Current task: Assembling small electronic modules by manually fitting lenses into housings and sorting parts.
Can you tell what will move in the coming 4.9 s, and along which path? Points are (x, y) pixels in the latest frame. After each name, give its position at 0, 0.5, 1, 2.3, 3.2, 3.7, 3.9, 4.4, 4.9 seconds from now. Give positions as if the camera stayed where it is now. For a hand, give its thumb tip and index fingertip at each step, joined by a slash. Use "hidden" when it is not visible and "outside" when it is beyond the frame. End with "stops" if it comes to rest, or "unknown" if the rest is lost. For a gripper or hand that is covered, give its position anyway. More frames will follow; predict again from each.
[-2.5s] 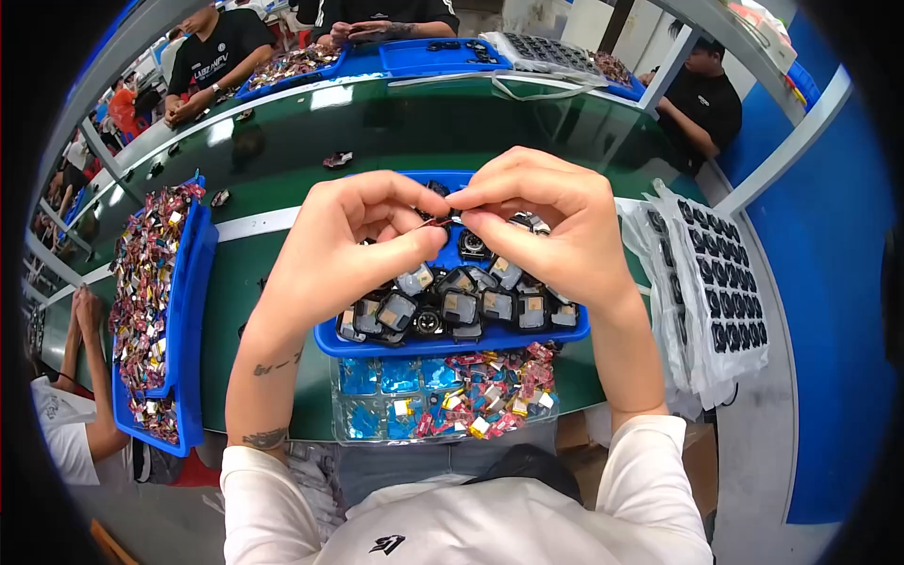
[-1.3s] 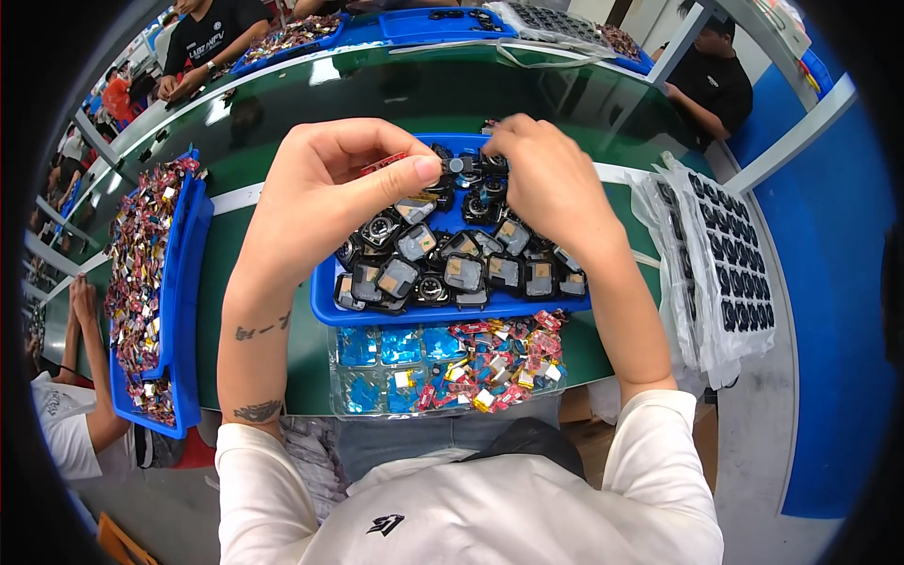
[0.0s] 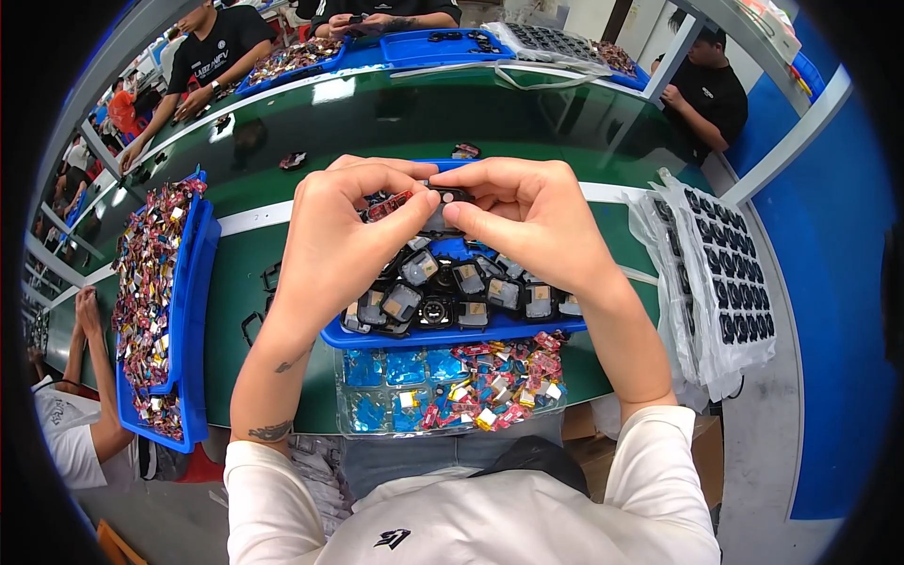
red circuit board with wired battery: (387, 206) (415, 185) (463, 191) (577, 146) (524, 178) stops
black square plastic housing: (449, 206) (456, 185) (484, 182) (578, 152) (525, 183) stops
red circuit board with wired battery: hidden hidden hidden hidden hidden (503, 418) (503, 418) (491, 421) (473, 366)
left hand: (429, 201)/(424, 196) (433, 191)/(430, 181) (452, 204)/(458, 207) (383, 144)/(370, 166) (399, 141)/(398, 161) (436, 190)/(422, 193) (440, 192)/(427, 196) (454, 195)/(437, 197) (455, 211)/(438, 212)
right hand: (454, 206)/(438, 183) (470, 173)/(462, 159) (478, 176)/(476, 161) (585, 143)/(588, 145) (511, 388)/(504, 356) (497, 374)/(497, 368) (488, 388)/(494, 375) (494, 438)/(492, 420) (473, 383)/(484, 373)

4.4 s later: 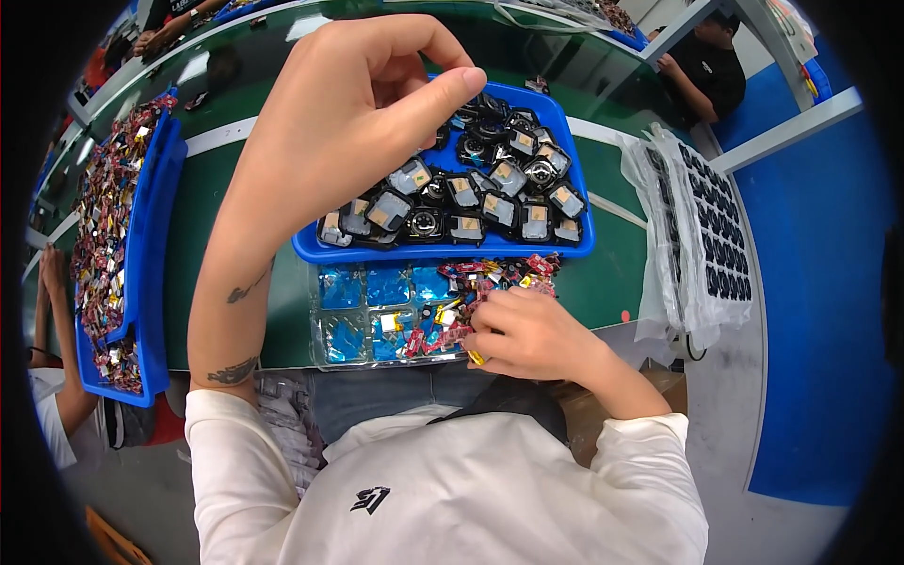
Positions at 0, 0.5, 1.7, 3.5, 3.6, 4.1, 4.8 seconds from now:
red circuit board with wired battery: (477, 352) (464, 288) (474, 51) (428, 50) (412, 44) (394, 55) (393, 66)
black square plastic housing: hidden hidden hidden hidden hidden (448, 155) (453, 76)
left hand: (488, 79)/(462, 84) (482, 100)/(458, 103) (444, 65)/(453, 36) (462, 83)/(458, 89) (460, 74)/(459, 78) (441, 80)/(433, 85) (411, 70)/(402, 77)
right hand: (480, 371)/(480, 351) (463, 307)/(476, 297) (487, 86)/(505, 62) (470, 69)/(487, 75) (481, 102)/(484, 82) (460, 151)/(444, 137) (450, 89)/(433, 62)

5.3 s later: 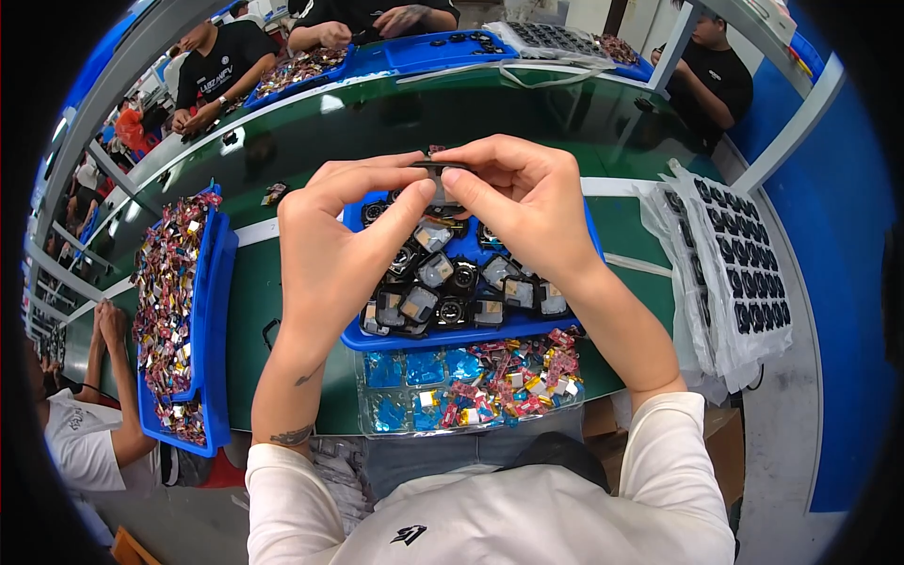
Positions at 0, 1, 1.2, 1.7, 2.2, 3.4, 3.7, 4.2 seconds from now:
red circuit board with wired battery: (415, 184) (432, 173) (441, 166) (579, 157) (520, 176) stops
black square plastic housing: (444, 185) (449, 181) (448, 171) (583, 166) (518, 182) stops
red circuit board with wired battery: hidden hidden hidden hidden hidden (482, 293) (469, 299) (467, 305)
left hand: (417, 188)/(416, 176) (425, 178)/(407, 173) (425, 174)/(407, 172) (394, 162)/(376, 197) (399, 173)/(383, 206) (457, 291)/(440, 274) (456, 276)/(463, 266) (444, 278)/(466, 273)
right hand: (449, 173)/(440, 159) (447, 183)/(459, 169) (457, 171)/(463, 158) (583, 146)/(588, 150) (543, 292)/(531, 285) (503, 284)/(501, 273) (509, 326)/(522, 308) (494, 396)/(505, 354)

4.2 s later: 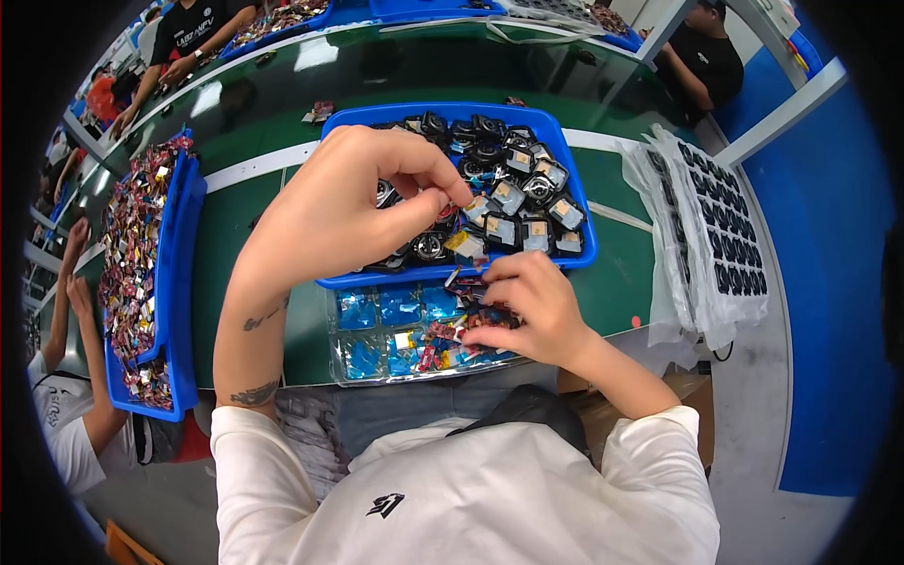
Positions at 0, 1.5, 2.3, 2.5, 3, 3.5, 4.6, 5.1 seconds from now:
red circuit board with wired battery: (455, 229) (448, 174) (435, 169) (438, 162) (436, 152) (434, 149) (426, 143) (482, 173)
red circuit board with wired battery: (480, 311) (504, 213) (527, 241) (538, 235) (545, 226) (555, 224) (569, 224) (582, 184)
left hand: (432, 200)/(455, 196) (381, 170)/(414, 166) (368, 160)/(402, 163) (368, 156)/(406, 161) (366, 157)/(406, 154) (361, 151)/(403, 146) (352, 148)/(398, 141) (407, 192)/(440, 177)
right hand: (474, 338)/(487, 293) (498, 219)/(506, 210) (539, 219)/(517, 264) (554, 206)/(523, 244) (563, 188)/(524, 221) (577, 182)/(533, 215) (593, 181)/(565, 211) (612, 151)/(565, 158)

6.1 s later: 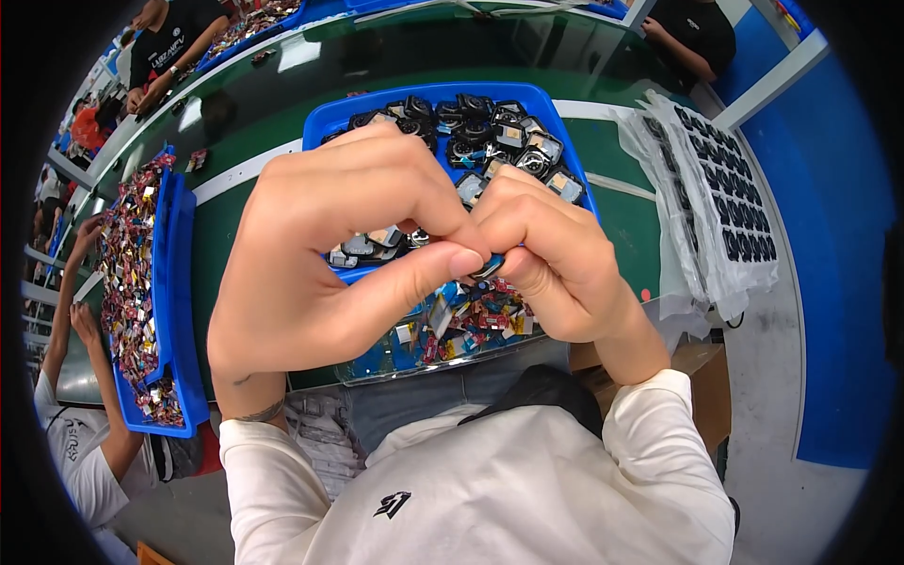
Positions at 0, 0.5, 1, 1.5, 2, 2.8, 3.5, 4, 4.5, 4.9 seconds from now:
red circuit board with wired battery: hidden hidden hidden hidden hidden (469, 278) (455, 270) (429, 277) (399, 284) (353, 197)
red circuit board with wired battery: (489, 271) (535, 260) (545, 255) (532, 239) (510, 218) (513, 260) (520, 249) (561, 159) hidden hidden
small blue protective film: (486, 268) (463, 228) (466, 201) (478, 193) hidden hidden hidden hidden hidden (341, 138)
left hand: (461, 266)/(445, 244) (452, 202)/(436, 200) (461, 179)/(448, 186) (451, 190)/(438, 190) (452, 196)/(445, 196) (441, 202)/(430, 207) (433, 209)/(429, 206) (427, 228)/(422, 232) (421, 209)/(414, 219) (318, 105)/(341, 124)
right hand: (484, 270)/(477, 255) (480, 262)/(483, 237) (493, 241)/(493, 222) (490, 226)/(499, 222) (489, 207)/(497, 205) (479, 217)/(469, 202) (500, 192)/(464, 193) (570, 90)/(538, 99) unknown

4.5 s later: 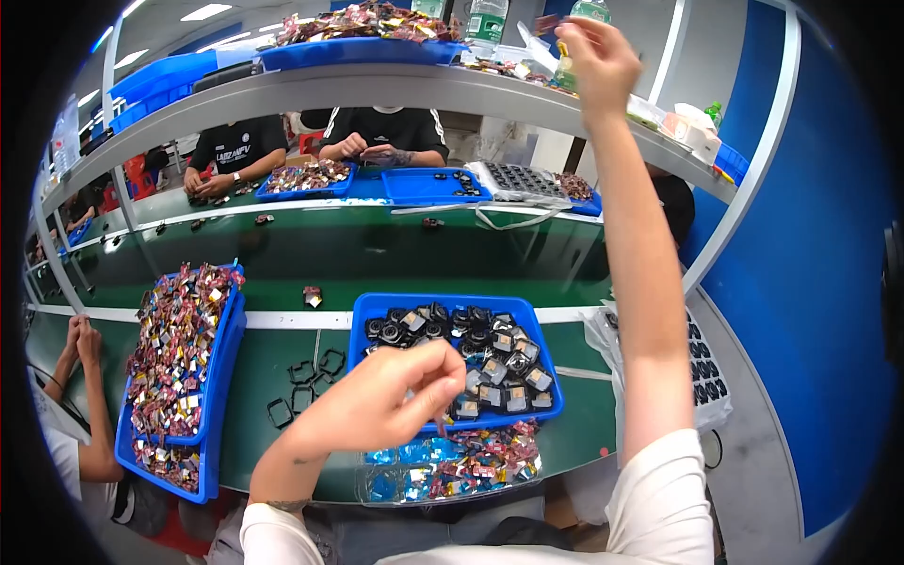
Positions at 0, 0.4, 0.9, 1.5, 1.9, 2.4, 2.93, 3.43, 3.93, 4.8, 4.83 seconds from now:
red circuit board with wired battery: (442, 421) (433, 374) (452, 357) (503, 297) (504, 271) (561, 64) (545, 498) (517, 521) (521, 511) hidden hidden
small blue protective film: hidden (431, 345) (446, 344) (357, 393) (377, 483) (400, 552) (465, 516) (487, 519) (490, 517) hidden hidden
left hand: (459, 384)/(453, 389) (425, 328)/(429, 337) (441, 330)/(440, 337) (346, 396)/(341, 390) (309, 509)/(300, 511) (402, 558)/(392, 550) (459, 519)/(474, 509) (474, 518)/(481, 502) (485, 524)/(481, 493) (504, 546)/(512, 539) (504, 546)/(511, 540)
right hand: (570, 37)/(570, 30) (443, 339)/(436, 309) (449, 368)/(446, 356) (488, 310)/(502, 299) (497, 274)/(502, 270) (535, 35)/(548, 31) (514, 514)/(513, 491) (491, 533)/(491, 520) (495, 519)/(496, 515) (601, 559)/(597, 563) (599, 556)/(595, 559)

